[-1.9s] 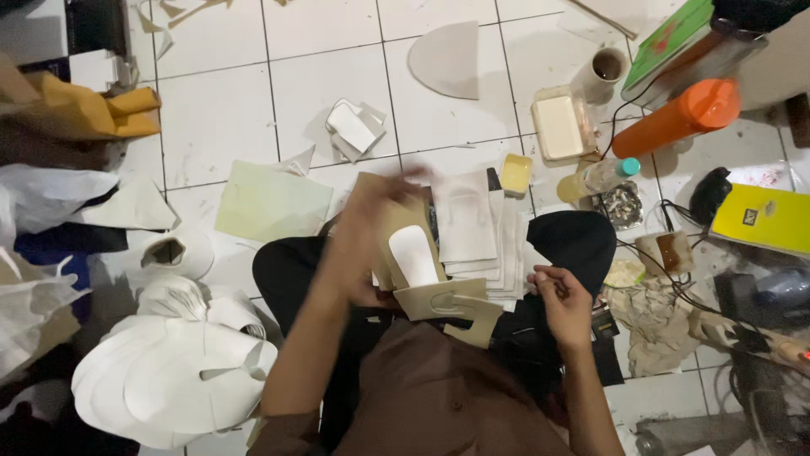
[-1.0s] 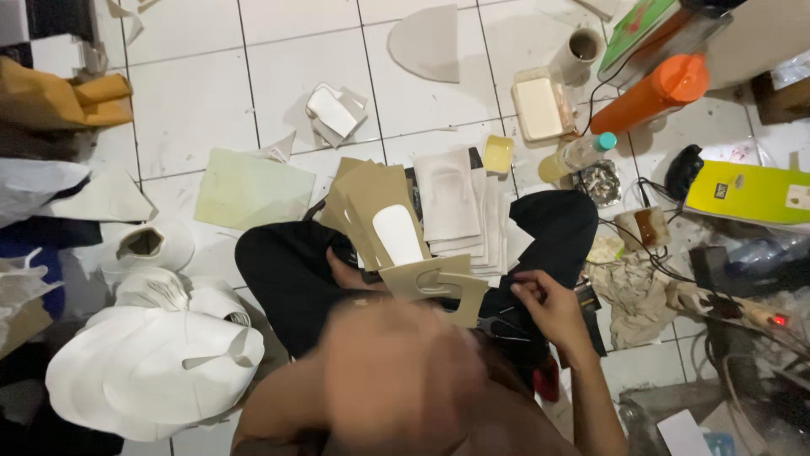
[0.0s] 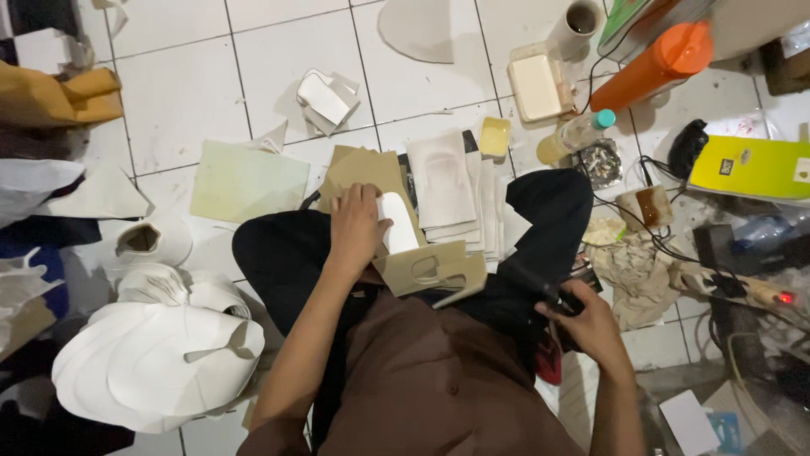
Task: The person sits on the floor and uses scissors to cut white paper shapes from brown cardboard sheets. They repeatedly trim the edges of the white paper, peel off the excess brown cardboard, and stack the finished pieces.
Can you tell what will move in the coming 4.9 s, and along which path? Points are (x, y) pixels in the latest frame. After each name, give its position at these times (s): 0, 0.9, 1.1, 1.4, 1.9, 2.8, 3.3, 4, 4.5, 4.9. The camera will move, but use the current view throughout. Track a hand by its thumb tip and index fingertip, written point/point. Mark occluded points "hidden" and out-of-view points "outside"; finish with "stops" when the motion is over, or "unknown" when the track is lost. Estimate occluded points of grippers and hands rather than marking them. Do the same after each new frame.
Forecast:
large black scissors: (542, 289) (507, 217) (521, 222) (486, 182) (483, 148) (415, 224) (415, 229) (483, 171) (460, 164) (399, 249)
white paper shape on brown cardboard backing: (396, 222) (392, 222) (379, 237) (393, 196) (395, 163) (375, 132) (379, 135) (390, 249) (375, 167) (354, 150)
left hand: (389, 225)/(376, 198) (394, 215)/(379, 199) (387, 224)/(355, 206) (336, 193)/(336, 191) (392, 188)/(348, 189) (371, 172)/(347, 145) (376, 175)/(349, 148) (382, 231)/(396, 193) (380, 192)/(371, 182) (370, 182)/(360, 176)
right hand: (538, 312)/(554, 297) (477, 248)/(488, 244) (488, 259)/(500, 252) (475, 250)/(465, 215) (451, 198)/(473, 185) (433, 303)/(435, 273) (430, 304)/(440, 278) (438, 247)/(451, 210) (444, 204)/(467, 189) (425, 309)/(429, 279)

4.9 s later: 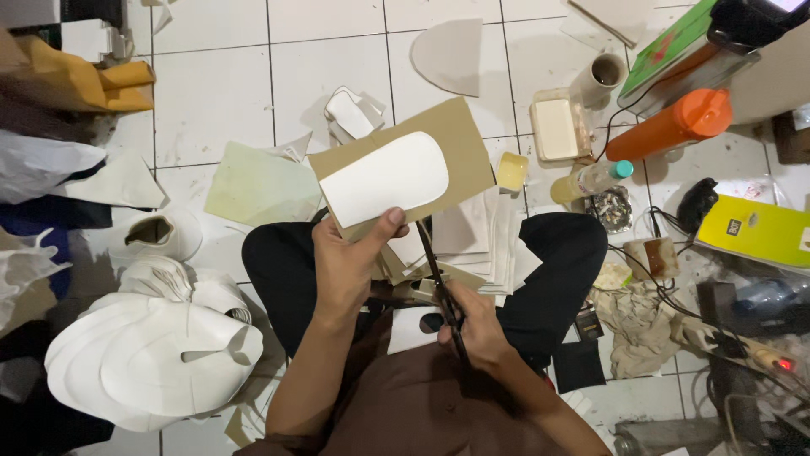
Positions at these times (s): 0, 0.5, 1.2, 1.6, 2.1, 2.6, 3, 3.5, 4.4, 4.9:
large black scissors: (442, 289) (443, 287) (442, 282) (538, 213) (512, 209) (475, 250) (454, 306) (482, 306) (460, 310) (465, 305)
white paper shape on brown cardboard backing: (390, 177) (398, 182) (396, 177) (444, 233) (407, 260) (380, 230) (386, 239) (378, 230) (407, 257) (427, 263)
left hand: (402, 210)/(390, 201) (408, 210)/(399, 203) (387, 204)/(387, 191) (411, 257)/(432, 229) (414, 262)/(408, 233) (393, 230)/(384, 210) (393, 236)/(390, 215) (384, 229)/(380, 215) (414, 255)/(408, 237) (433, 261)/(425, 237)
right hand: (436, 337)/(439, 307) (439, 340)/(444, 309) (439, 339)/(451, 306) (448, 249)/(486, 214) (450, 254)/(469, 243) (469, 281)/(448, 264) (454, 332)/(441, 323) (491, 355)/(464, 328) (463, 349)/(450, 329) (452, 340)/(438, 299)

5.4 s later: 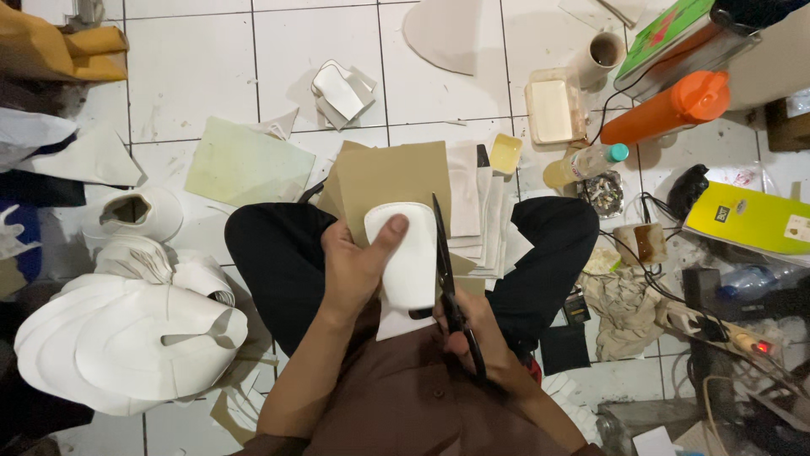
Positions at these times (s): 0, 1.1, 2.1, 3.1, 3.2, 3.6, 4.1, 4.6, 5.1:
large black scissors: (449, 289) (460, 303) (465, 300) (460, 313) (464, 315) (472, 317) (466, 313) (474, 325) (446, 309)
white paper shape on brown cardboard backing: (405, 250) (384, 268) (393, 253) (374, 259) (375, 261) (373, 268) (376, 271) (376, 207) (400, 230)
left hand: (404, 222)/(399, 221) (418, 252)/(401, 256) (396, 259)/(393, 246) (395, 258)/(376, 222) (395, 261)/(372, 225) (396, 272)/(375, 233) (399, 278)/(379, 239) (363, 195)/(374, 172) (395, 232)/(390, 203)
right hand: (450, 322)/(442, 320) (483, 353)/(460, 331) (497, 357)/(468, 340) (510, 360)/(471, 352) (516, 364)/(481, 354) (496, 363)/(486, 350) (490, 360)/(491, 356) (497, 357)/(502, 327) (402, 267)/(402, 258)

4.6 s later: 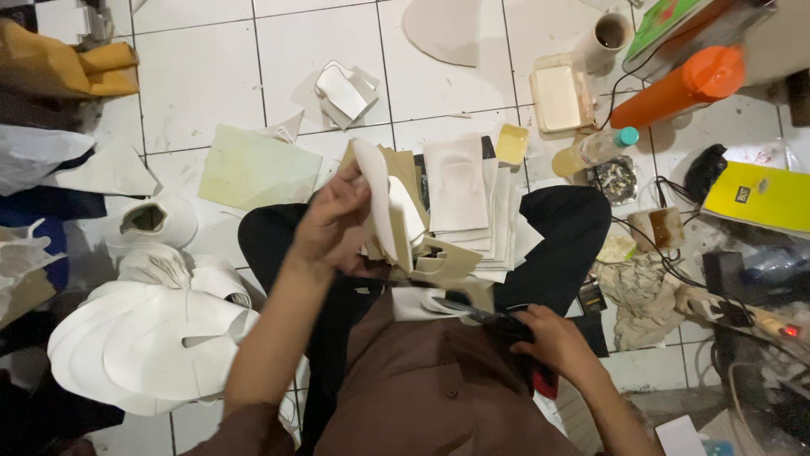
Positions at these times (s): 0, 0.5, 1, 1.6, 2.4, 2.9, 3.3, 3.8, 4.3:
large black scissors: (487, 318) (460, 303) stops
white paper shape on brown cardboard backing: (381, 203) (406, 225) (418, 247) (420, 236) (426, 253) (405, 220) (431, 264) (399, 231) (403, 235)
left hand: (368, 191)/(378, 168) (402, 227)/(397, 199) (406, 256)/(411, 232) (427, 236)/(426, 228) (432, 267)/(424, 269) (403, 209)/(403, 200) (444, 271)/(434, 252) (423, 226)/(404, 218) (423, 229)/(415, 224)
right hand: (512, 349)/(516, 318) (410, 261)/(409, 252) (478, 201)/(468, 211) (459, 202)/(461, 217) (423, 193)/(427, 210) (430, 220)/(441, 209) (447, 208)/(444, 208) (428, 234)/(432, 222) (443, 222)/(440, 227)

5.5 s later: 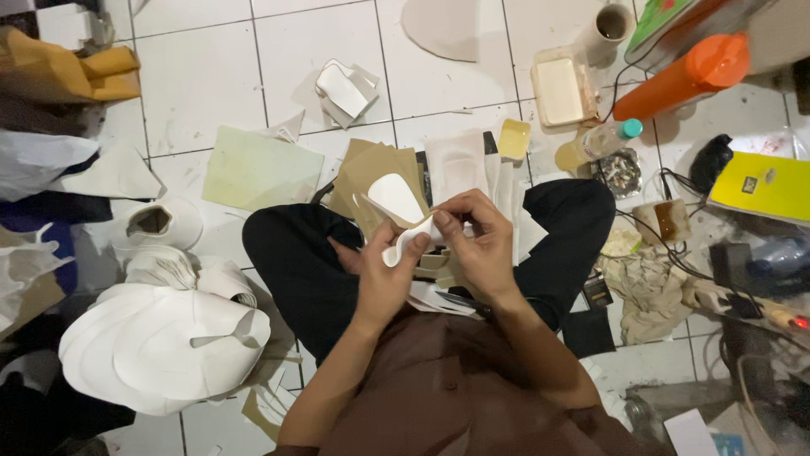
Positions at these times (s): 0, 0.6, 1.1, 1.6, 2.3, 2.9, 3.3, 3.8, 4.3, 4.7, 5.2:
white paper shape on brown cardboard backing: (414, 237) (402, 227) (413, 231) (398, 224) (419, 226) (422, 235) (434, 236) (449, 263) (449, 284) (438, 297) (440, 267)
left hand: (432, 229)/(423, 236) (408, 211)/(405, 207) (407, 219)/(405, 203) (385, 216)/(351, 203) (411, 224)/(368, 200) (407, 231)/(400, 224) (398, 220)/(401, 220) (425, 241)/(420, 232) (433, 261)/(440, 244) (428, 265)/(434, 260) (434, 244)/(435, 235)
right hand: (434, 211)/(435, 209) (433, 216)/(437, 209) (452, 206)/(441, 213) (440, 224)/(432, 233) (433, 214)/(442, 207) (434, 219)/(449, 198) (419, 267)/(439, 250) (455, 265)/(446, 257) (435, 294)/(438, 292) (438, 297)/(467, 230) (456, 234)/(460, 235)

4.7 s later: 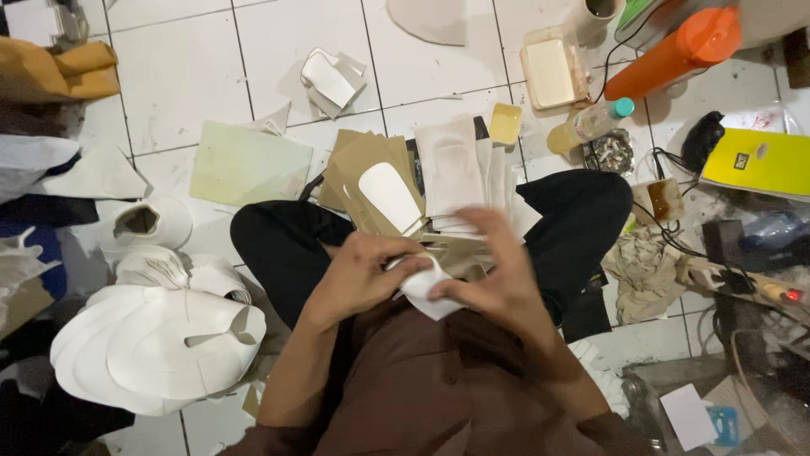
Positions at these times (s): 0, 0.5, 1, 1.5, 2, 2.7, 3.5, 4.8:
white paper shape on brown cardboard backing: (430, 288) (432, 257) (430, 253) (431, 249) (424, 235) (408, 222) (410, 224) (326, 75)
left hand: (419, 256)/(425, 250) (425, 234)/(426, 225) (413, 228)/(418, 226) (424, 227)/(427, 228) (420, 233)/(412, 225) (415, 215)/(411, 200) (405, 214)/(395, 205) (348, 137)/(317, 131)
right hand: (430, 287)/(458, 218) (447, 223)/(451, 225) (449, 226)/(448, 222) (438, 223)/(437, 220) (428, 208)/(429, 188) (410, 215)/(416, 203) (414, 205)/(421, 188) (492, 241)/(495, 239)

